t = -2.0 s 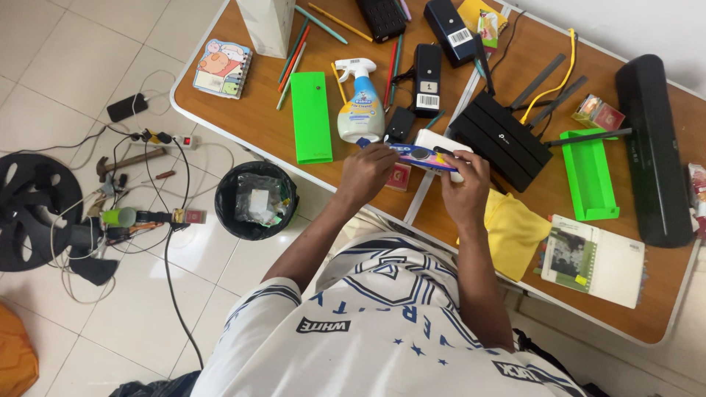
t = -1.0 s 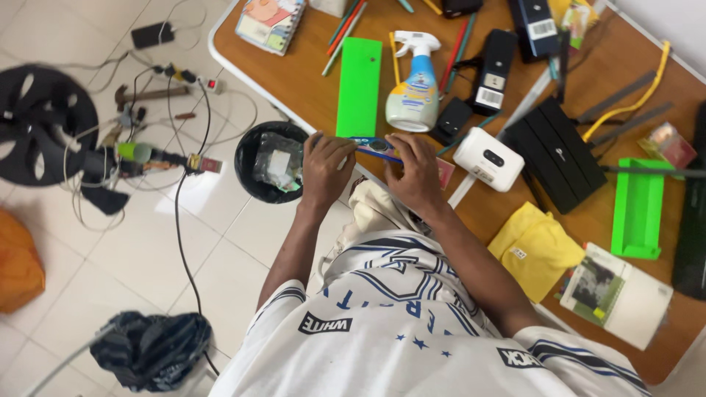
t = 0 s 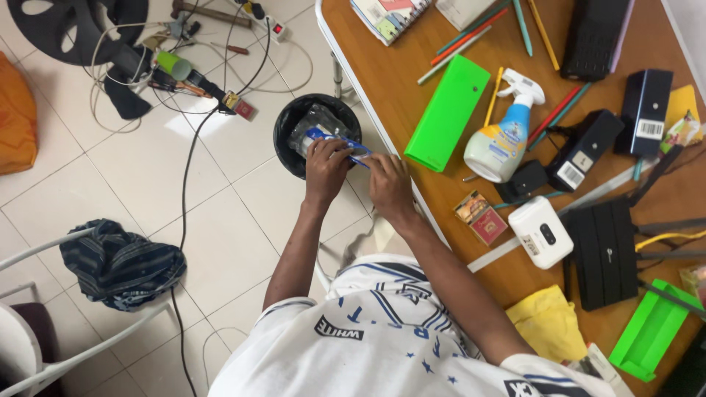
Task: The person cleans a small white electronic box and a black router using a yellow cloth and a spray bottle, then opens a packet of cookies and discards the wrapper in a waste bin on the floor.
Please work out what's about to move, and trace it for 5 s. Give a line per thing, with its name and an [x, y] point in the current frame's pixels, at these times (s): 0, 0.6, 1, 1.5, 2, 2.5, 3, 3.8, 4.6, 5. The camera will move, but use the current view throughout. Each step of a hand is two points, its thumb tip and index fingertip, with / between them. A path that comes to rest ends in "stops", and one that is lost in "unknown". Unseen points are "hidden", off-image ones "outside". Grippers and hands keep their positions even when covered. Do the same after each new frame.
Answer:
blue and purple Oreo packet: [338, 144] [334, 139] [318, 143] [305, 147] [319, 146] stops
left hand: [349, 158]/[350, 150] [324, 139]/[324, 130] [311, 141]/[309, 133] [320, 140]/[319, 128] [342, 117]/[344, 108] [424, 165]/[432, 158] [525, 228]/[538, 225] [563, 302]/[584, 301] [582, 338]/[620, 330] [578, 362]/[613, 364]
right hand: [373, 172]/[363, 160] [361, 168]/[356, 151] [364, 167]/[354, 153] [363, 166]/[353, 154] [388, 163]/[382, 150] [455, 191]/[455, 179] [540, 235]/[550, 227] [572, 299]/[584, 293] [607, 353]/[617, 352] outside

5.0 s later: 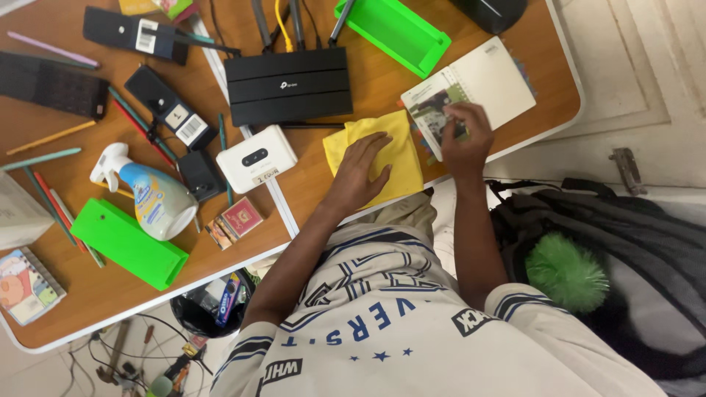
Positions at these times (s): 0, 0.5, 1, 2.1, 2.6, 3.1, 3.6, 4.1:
crumpled white tissue: hidden hidden outside outside [450, 69] [446, 79] [428, 97] [390, 108]
left hand: [389, 169]/[389, 138] [435, 117]/[442, 81] [447, 100]/[452, 68] [441, 92]/[442, 42] [435, 97]/[442, 72] [432, 102]/[441, 81] [420, 114]/[429, 97] [395, 125]/[390, 103]
right hand: [451, 117]/[446, 108] [492, 57]/[507, 33] [521, 1]/outside [473, 56]/[467, 32] [456, 90]/[444, 82] [451, 82]/[438, 81] [432, 108]/[429, 98] [400, 105]/[402, 95]

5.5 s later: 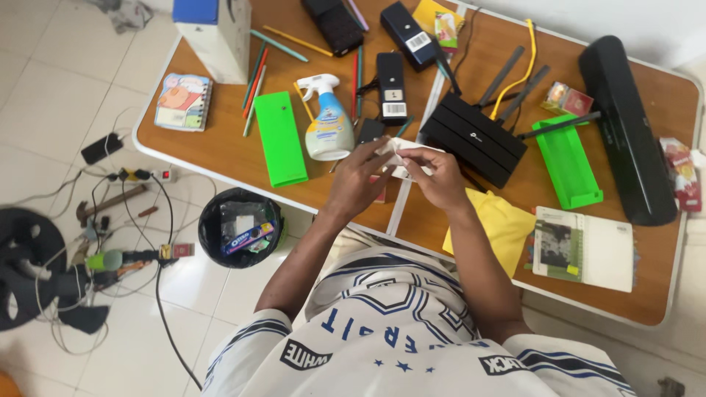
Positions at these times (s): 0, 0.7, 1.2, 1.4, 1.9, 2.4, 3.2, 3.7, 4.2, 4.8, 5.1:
crumpled white tissue: [397, 154] [281, 163] [243, 185] [237, 186] [217, 210] [215, 216] hidden hidden [266, 212] stops
left hand: [393, 170]/[393, 152] [285, 186]/[277, 170] [245, 201]/[235, 191] [237, 203]/[227, 193] [220, 215]/[215, 208] [216, 226]/[205, 221] [208, 189]/[202, 185] [245, 160]/[242, 157] [331, 136]/[329, 131] [430, 133]/[432, 125] [469, 142]/[472, 130]
right hand: [404, 162]/[398, 155] [298, 191]/[285, 169] [261, 210]/[244, 186] [261, 213]/[240, 185] [259, 215]/[237, 195] [256, 216]/[239, 201] [267, 195]/[252, 178] [309, 155]/[298, 136] [370, 136]/[368, 114] [452, 135]/[455, 114] [486, 137]/[492, 117]

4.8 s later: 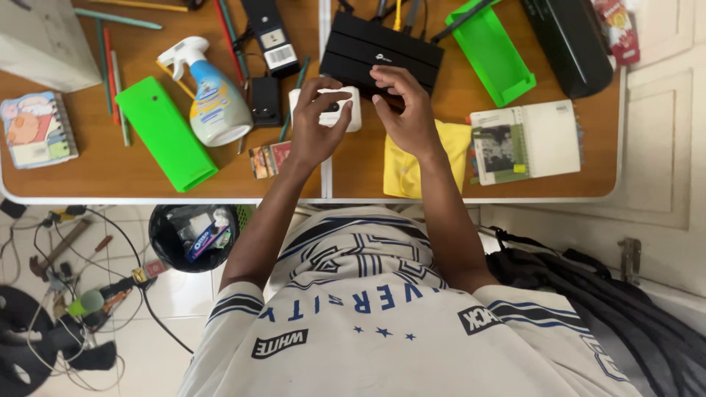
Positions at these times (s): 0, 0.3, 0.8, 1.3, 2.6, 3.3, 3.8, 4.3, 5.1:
red and white snack wrapper with tissue scrap: [618, 31] [618, 31] [618, 31] [618, 31] [618, 31] [623, 52] [583, 18] [514, 73] [423, 88]
left hand: [350, 104]/[348, 94] [397, 100]/[396, 85] [468, 99]/[476, 71] [536, 105]/[554, 66] [546, 91]/[584, 63] [540, 98]/[577, 67] [571, 91]/[599, 54] [508, 83]/[528, 71] [444, 106]/[460, 91]
right hand: [375, 98]/[371, 74] [415, 89]/[415, 64] [491, 75]/[500, 50] [582, 78]/[601, 61] [601, 61]/[585, 75] [618, 59]/[633, 46] [601, 67]/[611, 57] [539, 93]/[551, 87] [462, 103]/[464, 97]

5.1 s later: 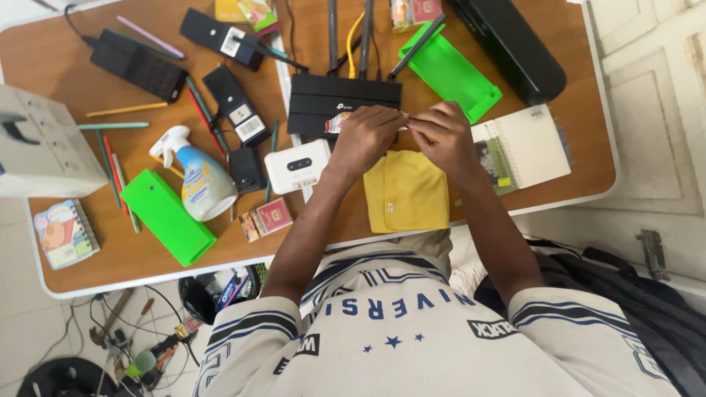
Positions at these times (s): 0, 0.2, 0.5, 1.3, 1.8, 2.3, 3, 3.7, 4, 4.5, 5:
red and white snack wrapper with tissue scrap: [370, 121] [362, 131] [348, 142] [303, 175] [267, 209] [252, 242] [230, 261] [234, 251] [231, 256] [227, 252] [242, 266]
left hand: [394, 134]/[404, 117] [378, 144]/[385, 131] [361, 161]/[369, 147] [304, 206]/[304, 188] [254, 246]/[252, 235] [238, 278]/[234, 273] [203, 295]/[196, 298] [212, 276]/[202, 281] [212, 278]/[193, 286] [190, 276]/[176, 278] [194, 244]/[176, 244]
right hand: [413, 125]/[411, 121] [394, 135]/[394, 130] [383, 155]/[382, 147] [331, 192]/[324, 189] [284, 222]/[272, 223] [259, 256]/[241, 256] [247, 275]/[218, 270] [246, 276]/[225, 272] [241, 274]/[221, 270] [237, 268]/[218, 263] [245, 226]/[230, 219]

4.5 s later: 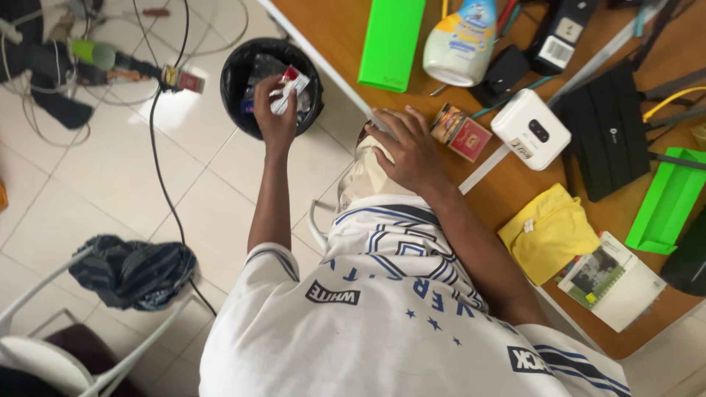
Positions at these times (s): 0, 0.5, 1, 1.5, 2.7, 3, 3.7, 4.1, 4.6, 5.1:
red and white snack wrapper with tissue scrap: [288, 89] [284, 113] [284, 113] [284, 113] hidden hidden hidden hidden hidden hidden
left hand: [292, 91]/[283, 79] [388, 96]/[389, 81] [519, 157]/[534, 143] [624, 218]/[661, 195] [692, 248]/outside outside outside outside outside outside
right hand: [376, 150]/[370, 128] [448, 137]/[452, 120] [551, 176]/[571, 161] [642, 220]/[673, 213] outside outside outside outside outside outside

